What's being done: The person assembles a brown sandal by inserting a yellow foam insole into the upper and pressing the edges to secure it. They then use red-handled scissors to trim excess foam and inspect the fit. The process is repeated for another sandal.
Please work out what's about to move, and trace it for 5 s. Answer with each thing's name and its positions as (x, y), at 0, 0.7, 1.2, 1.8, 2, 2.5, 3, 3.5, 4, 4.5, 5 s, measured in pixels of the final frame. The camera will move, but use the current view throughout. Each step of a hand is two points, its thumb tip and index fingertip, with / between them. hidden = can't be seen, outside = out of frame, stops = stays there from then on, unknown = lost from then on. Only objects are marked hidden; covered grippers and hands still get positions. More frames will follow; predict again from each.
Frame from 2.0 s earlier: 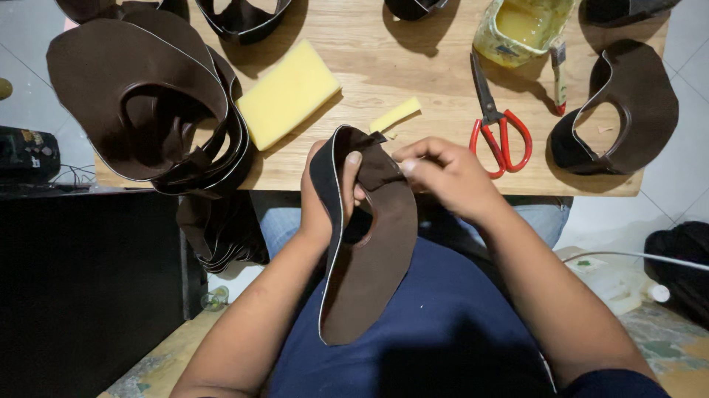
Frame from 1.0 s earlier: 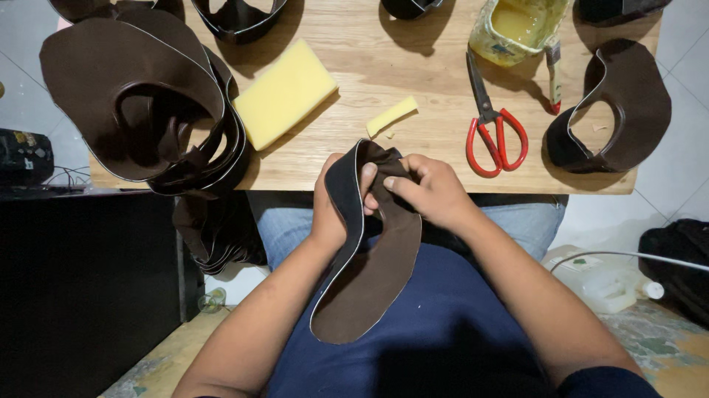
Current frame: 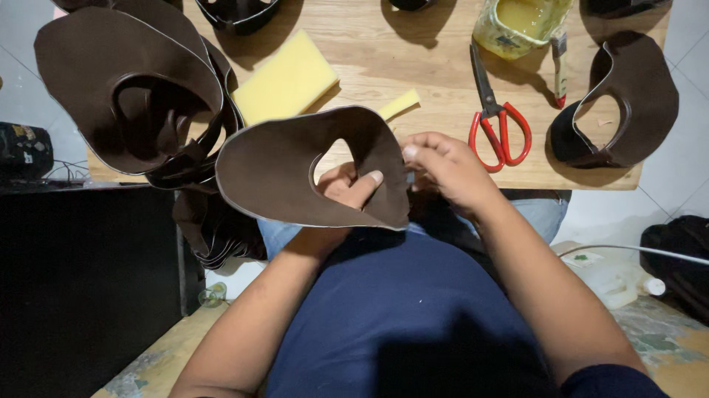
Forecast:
brown and black shoe upper: (301, 166) (363, 217) (372, 235) (373, 228) (373, 235) (375, 231) (380, 230) (367, 242) (389, 245) (391, 243) (382, 211)
left hand: (379, 180)/(393, 166) (370, 177)/(371, 159) (370, 171)/(364, 154) (361, 165)/(364, 153) (366, 166)/(361, 156) (373, 171)/(373, 168) (381, 176)/(379, 159) (381, 178)/(380, 159) (381, 177)/(377, 175) (387, 180)/(382, 174) (382, 178)/(382, 161)
right hand: (408, 154)/(399, 151) (410, 155)/(410, 158) (389, 185)/(395, 175) (388, 189)/(393, 180) (383, 184)/(389, 168) (389, 176)/(399, 171) (393, 177)/(402, 170) (403, 166)/(410, 156) (390, 178)/(405, 171) (394, 173)/(408, 171) (401, 174)/(398, 158)

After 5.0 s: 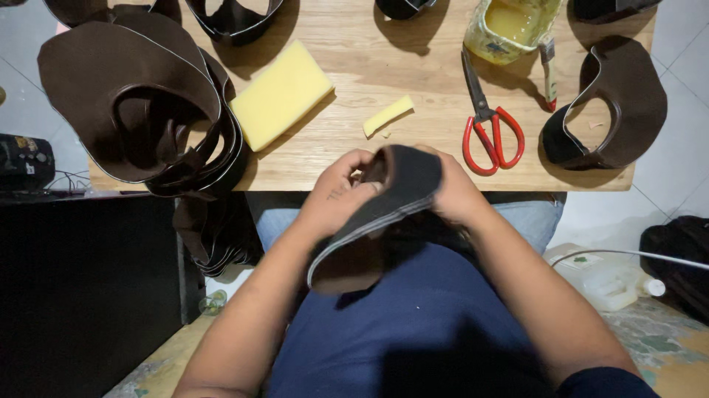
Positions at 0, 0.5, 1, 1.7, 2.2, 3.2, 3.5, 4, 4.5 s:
brown and black shoe upper: (379, 216) (421, 119) (409, 124) (429, 109) (444, 118) (381, 103) (413, 75) (444, 96) (357, 195)
left hand: (378, 183)/(378, 166) (387, 140)/(386, 120) (361, 127)/(368, 132) (384, 142)/(379, 144) (367, 151)/(360, 142) (360, 125)/(349, 106) (363, 130)/(353, 112) (383, 169)/(390, 148) (374, 161)/(369, 154)
right hand: (397, 178)/(394, 163) (404, 132)/(399, 126) (426, 118)/(413, 115) (395, 135)/(392, 146) (397, 146)/(386, 135) (398, 137)/(389, 140) (404, 127)/(400, 118) (411, 158)/(411, 148) (389, 167)/(393, 160)

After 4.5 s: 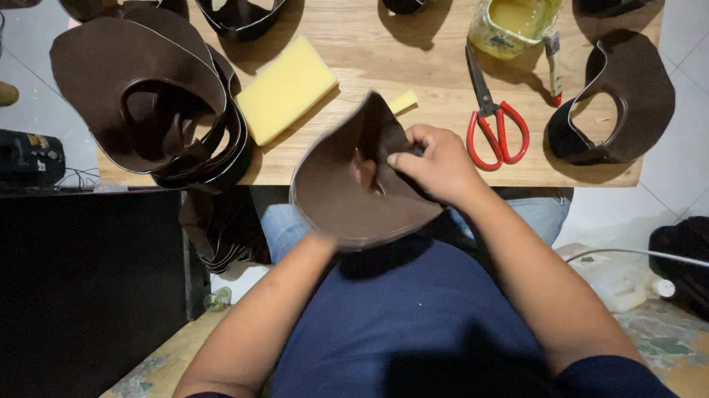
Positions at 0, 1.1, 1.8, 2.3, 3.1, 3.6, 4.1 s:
brown and black shoe upper: (360, 190) (394, 219) (395, 218) (354, 219) (376, 235) (376, 237) (373, 224)
left hand: (377, 156)/(372, 149) (368, 138)/(365, 134) (370, 134)/(361, 128) (372, 145)/(362, 134) (371, 150)/(370, 156) (375, 153)/(373, 153) (380, 168)/(378, 142)
right hand: (392, 161)/(397, 155) (389, 145)/(389, 150) (400, 152)/(405, 156) (391, 170)/(391, 159) (387, 158)/(400, 141) (393, 153)/(400, 145) (394, 159)/(403, 133)

